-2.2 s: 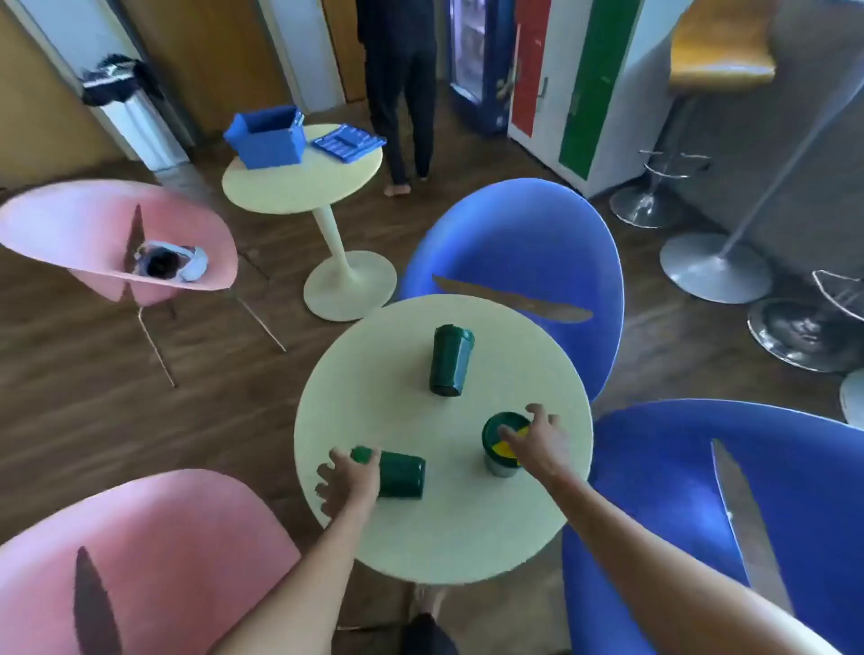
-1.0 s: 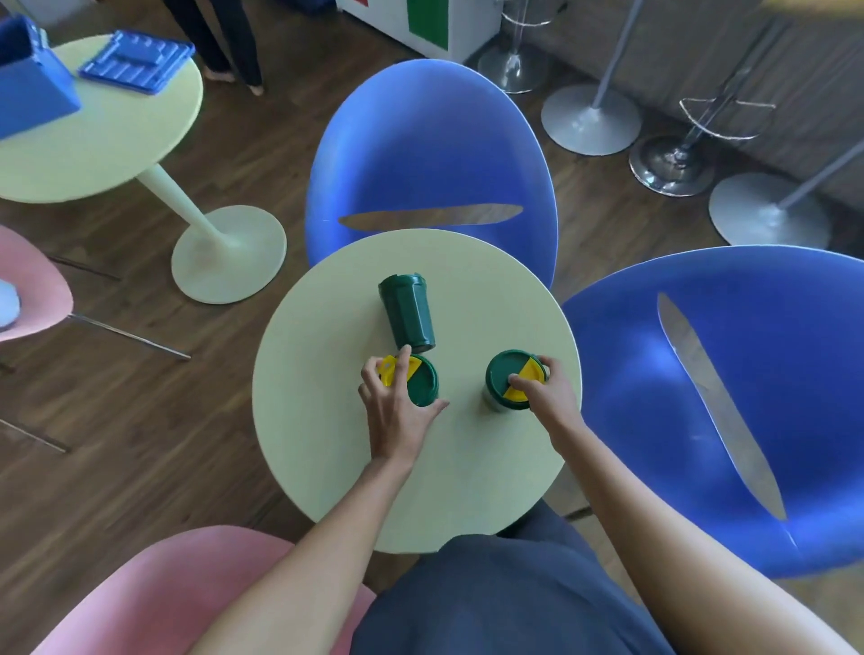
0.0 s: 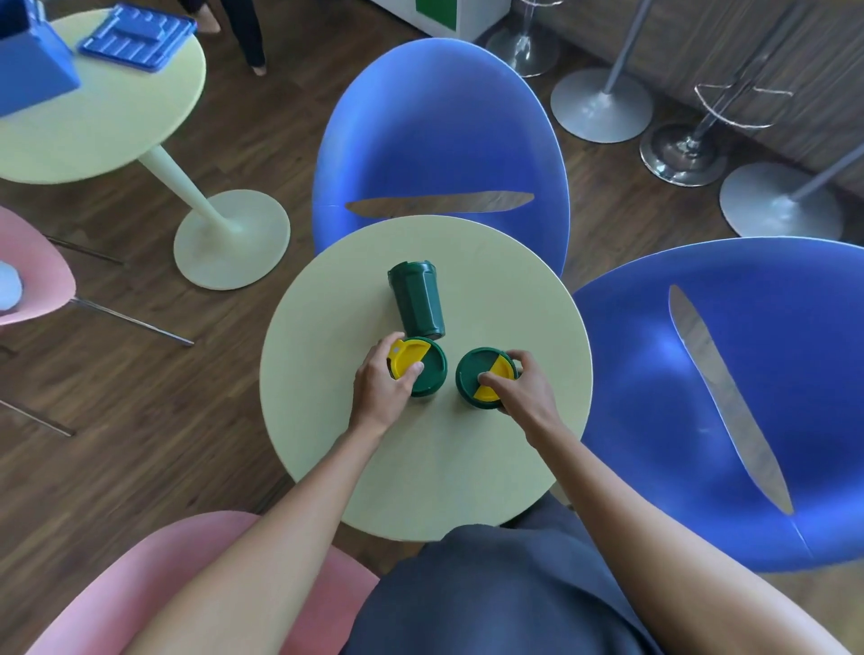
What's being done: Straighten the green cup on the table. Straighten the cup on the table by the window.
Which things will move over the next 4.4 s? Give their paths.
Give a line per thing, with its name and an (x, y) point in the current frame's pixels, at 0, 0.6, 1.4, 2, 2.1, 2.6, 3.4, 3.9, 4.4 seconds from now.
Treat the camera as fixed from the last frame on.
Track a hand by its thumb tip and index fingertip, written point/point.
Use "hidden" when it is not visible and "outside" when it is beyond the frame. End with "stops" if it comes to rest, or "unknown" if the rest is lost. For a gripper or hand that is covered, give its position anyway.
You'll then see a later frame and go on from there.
green cup with yellow lid flap: (417, 367) (418, 370) (418, 368) (419, 368) (420, 367) (417, 372) (419, 376) (438, 383) (438, 383)
green cup with yellow lid flap: (417, 298) (417, 298) (421, 302) (440, 302) (445, 306) (450, 323) (451, 327) (463, 329) (463, 329)
left hand: (419, 366)/(403, 337) (421, 368)/(407, 341) (422, 369)/(408, 343) (424, 368)/(408, 339) (424, 368)/(408, 340) (420, 372)/(402, 349) (421, 375)/(405, 350) (456, 320)/(459, 315) outside
right hand: (478, 376)/(500, 355) (470, 378)/(495, 360) (392, 277)/(420, 256) (432, 323)/(449, 287) (439, 311)/(456, 296) (454, 323)/(454, 304) (459, 326)/(454, 309) (541, 309)/(531, 299) outside

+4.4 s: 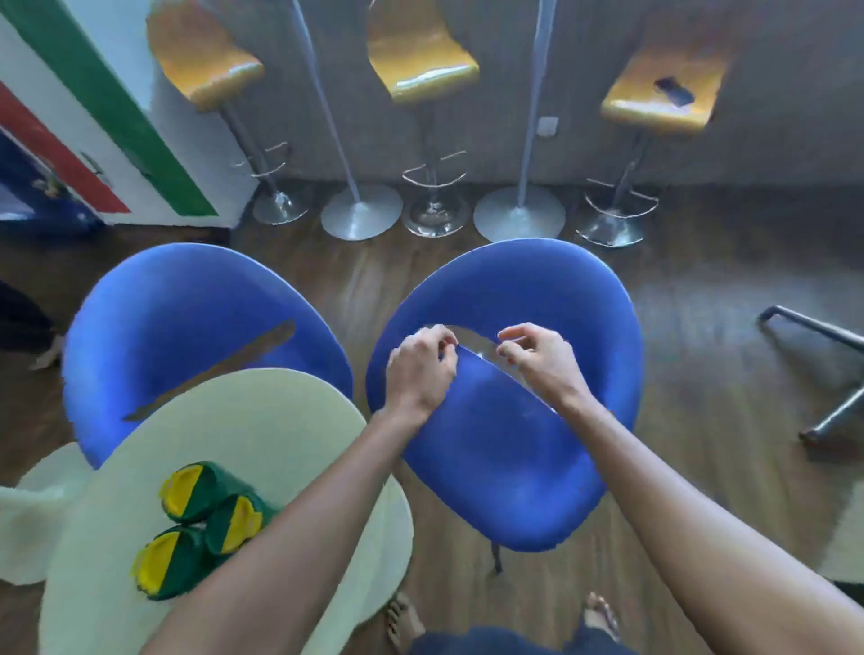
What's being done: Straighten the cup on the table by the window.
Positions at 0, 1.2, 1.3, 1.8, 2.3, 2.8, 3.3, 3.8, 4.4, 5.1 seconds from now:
left hand: (446, 345)/(451, 345) outside/(657, 2) outside outside outside outside outside outside outside outside
right hand: (506, 347)/(495, 341) outside outside outside outside outside outside outside outside outside

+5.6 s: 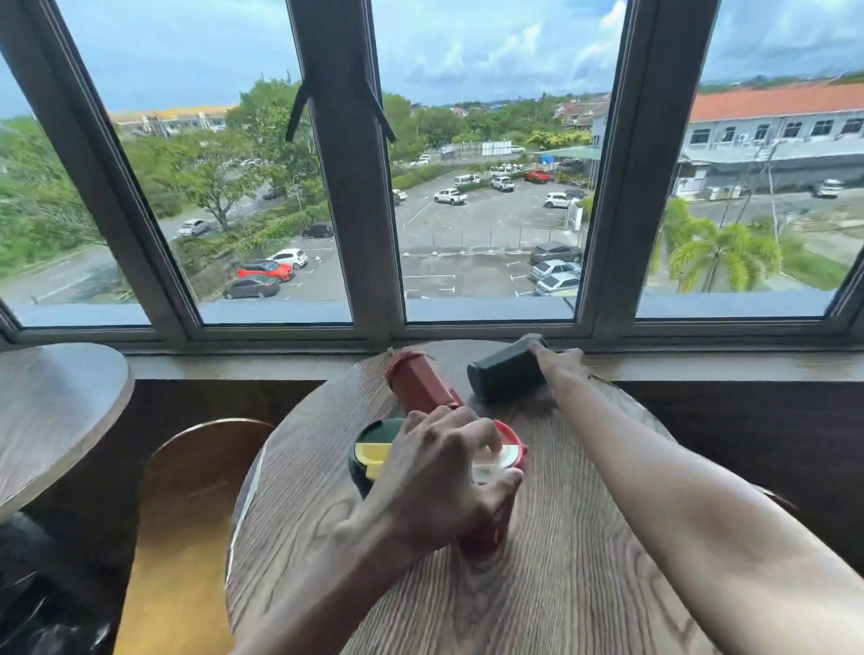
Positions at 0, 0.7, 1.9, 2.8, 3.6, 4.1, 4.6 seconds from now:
dark green cup with yellow lid flap: (509, 370) (498, 376) (485, 398) stops
red cup with white lid flap: (423, 384) (423, 384) (423, 384) (420, 388) (387, 379) (399, 384) (398, 398)
left hand: (526, 470)/(504, 448) (520, 497)/(494, 454) (404, 440)/(396, 419) (412, 354)/(401, 376) (401, 374)/(383, 352) (405, 370)/(407, 348) (405, 391)/(411, 373)
right hand: (530, 339)/(568, 357) (487, 390)/(506, 355) (488, 390)/(491, 390) (482, 387)/(482, 375) stops

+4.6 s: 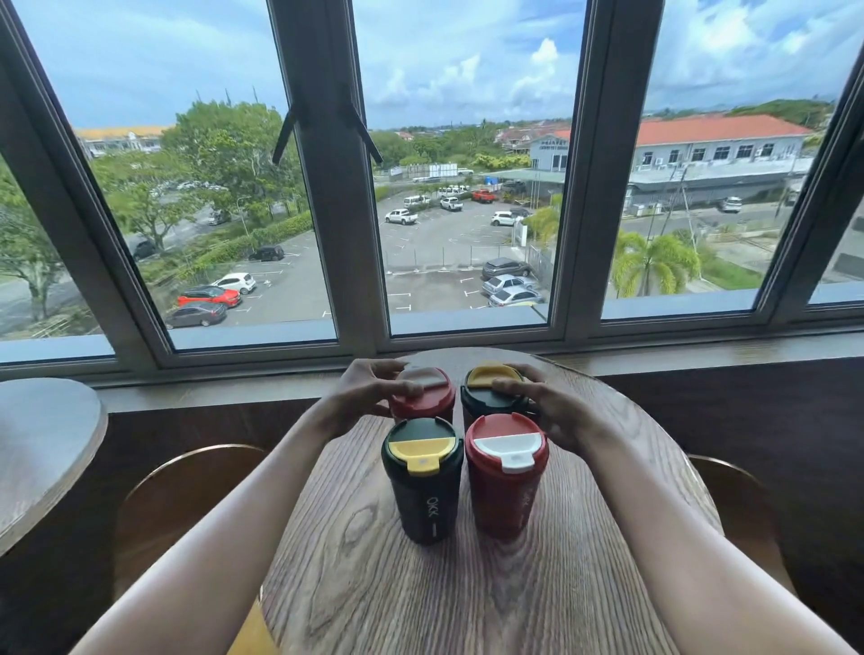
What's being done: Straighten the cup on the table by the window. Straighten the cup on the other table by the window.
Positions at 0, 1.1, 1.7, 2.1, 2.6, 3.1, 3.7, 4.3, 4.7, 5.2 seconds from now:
left hand: (422, 393)/(424, 377) (165, 421)/(173, 418) outside outside outside outside outside outside outside outside
right hand: (491, 386)/(490, 373) (214, 396)/(212, 386) outside outside outside outside outside outside outside outside

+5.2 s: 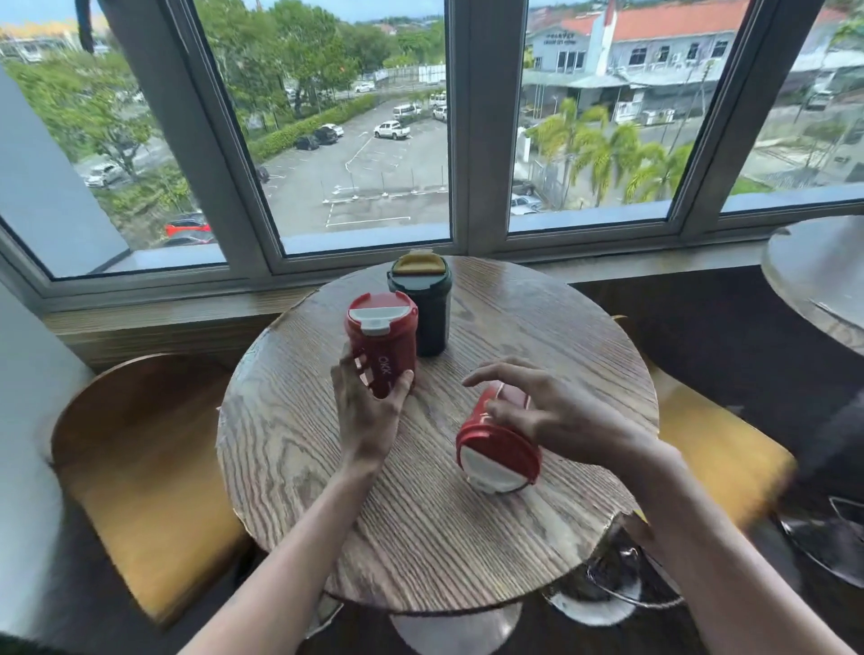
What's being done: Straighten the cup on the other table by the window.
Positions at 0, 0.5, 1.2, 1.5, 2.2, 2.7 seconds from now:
red cup with white lid flap: (498, 439) (495, 437) (456, 352) (453, 353) (457, 343) (456, 342)
right hand: (486, 403)/(461, 387) (516, 473)/(467, 382) (474, 384)/(450, 330) (470, 383)/(455, 322) (452, 389)/(471, 332) (450, 390)/(465, 336)

